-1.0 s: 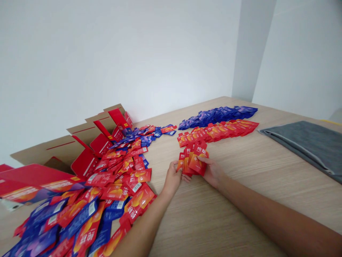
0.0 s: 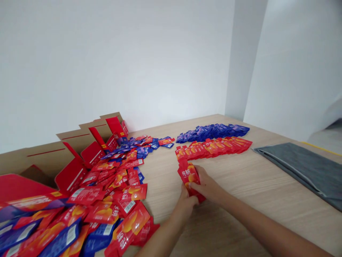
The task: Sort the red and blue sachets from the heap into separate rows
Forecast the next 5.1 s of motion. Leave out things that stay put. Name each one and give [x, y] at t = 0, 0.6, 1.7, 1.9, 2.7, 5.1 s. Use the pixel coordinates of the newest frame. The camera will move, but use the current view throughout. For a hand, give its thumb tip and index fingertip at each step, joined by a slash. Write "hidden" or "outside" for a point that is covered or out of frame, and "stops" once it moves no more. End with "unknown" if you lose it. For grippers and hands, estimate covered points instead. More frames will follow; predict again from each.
bunch of red sachets: [191, 181] [208, 175] [226, 179] [227, 178] [224, 179] [208, 148]
left hand: [198, 202]/[195, 178] [201, 190]/[202, 176] [226, 183]/[217, 171] [226, 182]/[217, 171] [225, 189]/[208, 170] [203, 146]/[197, 144]
right hand: [191, 183]/[189, 165] [217, 184]/[207, 166] [249, 142]/[244, 138] [242, 143]/[239, 141] [223, 165]/[230, 171] [208, 138]/[210, 140]

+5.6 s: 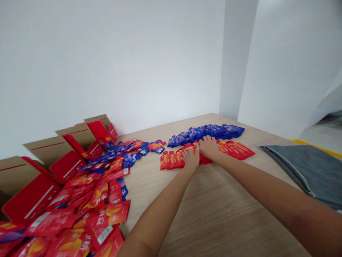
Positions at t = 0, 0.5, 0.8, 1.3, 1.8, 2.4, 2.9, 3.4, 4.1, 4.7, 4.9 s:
bunch of red sachets: hidden hidden outside [124, 249] [163, 207] [170, 212] [180, 185] [166, 197] [163, 217] [163, 212] [166, 207]
red sachet: hidden hidden hidden hidden hidden [120, 224] [120, 224] [120, 224] [120, 224] [126, 218] [132, 217]
right hand: [195, 142]/[200, 142] [194, 154]/[193, 149] [166, 189]/[162, 182] outside/[123, 237] [171, 214]/[166, 202] [172, 220]/[169, 210] [182, 189]/[186, 191] [173, 209]/[179, 212] [164, 235]/[161, 216] [166, 226]/[164, 215] [168, 223]/[165, 207]

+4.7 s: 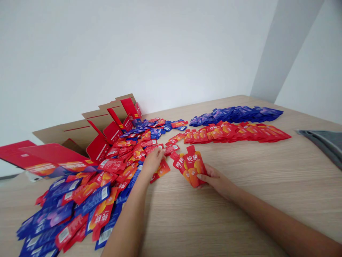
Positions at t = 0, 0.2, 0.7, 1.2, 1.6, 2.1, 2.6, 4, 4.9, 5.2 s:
bunch of red sachets: [192, 168] [195, 164] [198, 163] [199, 159] [202, 155] [207, 160] [210, 159] [205, 159] stops
red sachet: [161, 170] [163, 171] [188, 172] hidden hidden hidden hidden hidden hidden hidden
red sachet: hidden hidden [156, 159] [156, 159] [156, 159] [156, 159] hidden [164, 157] [192, 167] [193, 166]
left hand: [165, 153]/[166, 157] [163, 173]/[164, 167] [180, 164]/[179, 160] [199, 171]/[195, 165] [199, 165]/[196, 163] [205, 172]/[202, 170] [164, 154]/[167, 151] [163, 160]/[163, 162] [194, 154]/[201, 152] [192, 154]/[195, 153]
right hand: [196, 175]/[192, 170] [197, 174]/[193, 165] [199, 168]/[197, 162] [202, 165]/[199, 158] [206, 160]/[203, 154] [203, 169]/[202, 169] [204, 163]/[204, 157] [206, 159]/[201, 157] [204, 161]/[201, 157] [203, 163]/[198, 159]

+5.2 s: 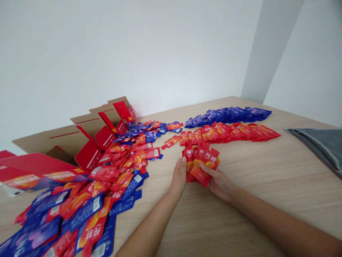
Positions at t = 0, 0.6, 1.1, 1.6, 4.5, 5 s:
bunch of red sachets: [200, 163] [198, 166] [200, 165] [200, 166] hidden [233, 128]
left hand: [188, 157]/[191, 156] [167, 149]/[164, 146] [159, 160]/[162, 153] [137, 160]/[138, 159] [205, 149]/[199, 138] unknown

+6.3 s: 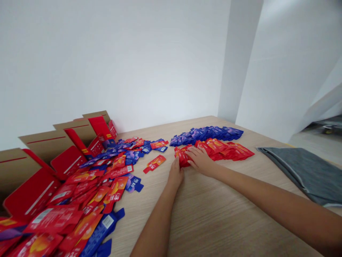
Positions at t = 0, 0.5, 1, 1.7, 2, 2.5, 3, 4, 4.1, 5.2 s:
left hand: [180, 169]/[180, 155] [182, 168]/[182, 152] [182, 169]/[182, 152] [184, 167]/[185, 153] [182, 169]/[186, 156] [182, 170]/[186, 158] [180, 169]/[182, 157] [201, 160]/[195, 146] [200, 160]/[196, 148] [168, 165]/[163, 156]
right hand: [189, 160]/[185, 152] [184, 155]/[178, 152] unknown

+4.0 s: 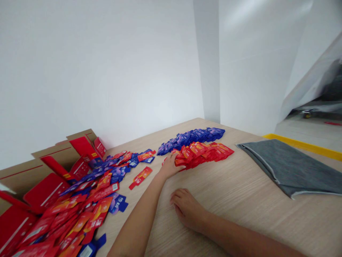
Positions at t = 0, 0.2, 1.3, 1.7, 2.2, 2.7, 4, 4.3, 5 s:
red sachet: [142, 176] [142, 176] [142, 178] [150, 206] [147, 234] [145, 209] [145, 208] [144, 203] [144, 208]
red sachet: hidden hidden hidden hidden hidden hidden [121, 192] [123, 206] [135, 206]
left hand: [184, 167]/[179, 154] [183, 167]/[179, 156] [154, 178]/[148, 169] [140, 222]/[146, 207] [140, 208]/[145, 213] [107, 218]/[104, 209] [111, 198]/[117, 193] [122, 203]/[120, 203] [144, 206]/[146, 198]
right hand: [176, 206]/[170, 207] [176, 207]/[169, 207] [179, 207]/[171, 209] [174, 208]/[172, 200] [141, 232]/[136, 236] [141, 224]/[145, 215] [144, 215]/[146, 200] [148, 209]/[148, 202] [143, 219]/[150, 206]

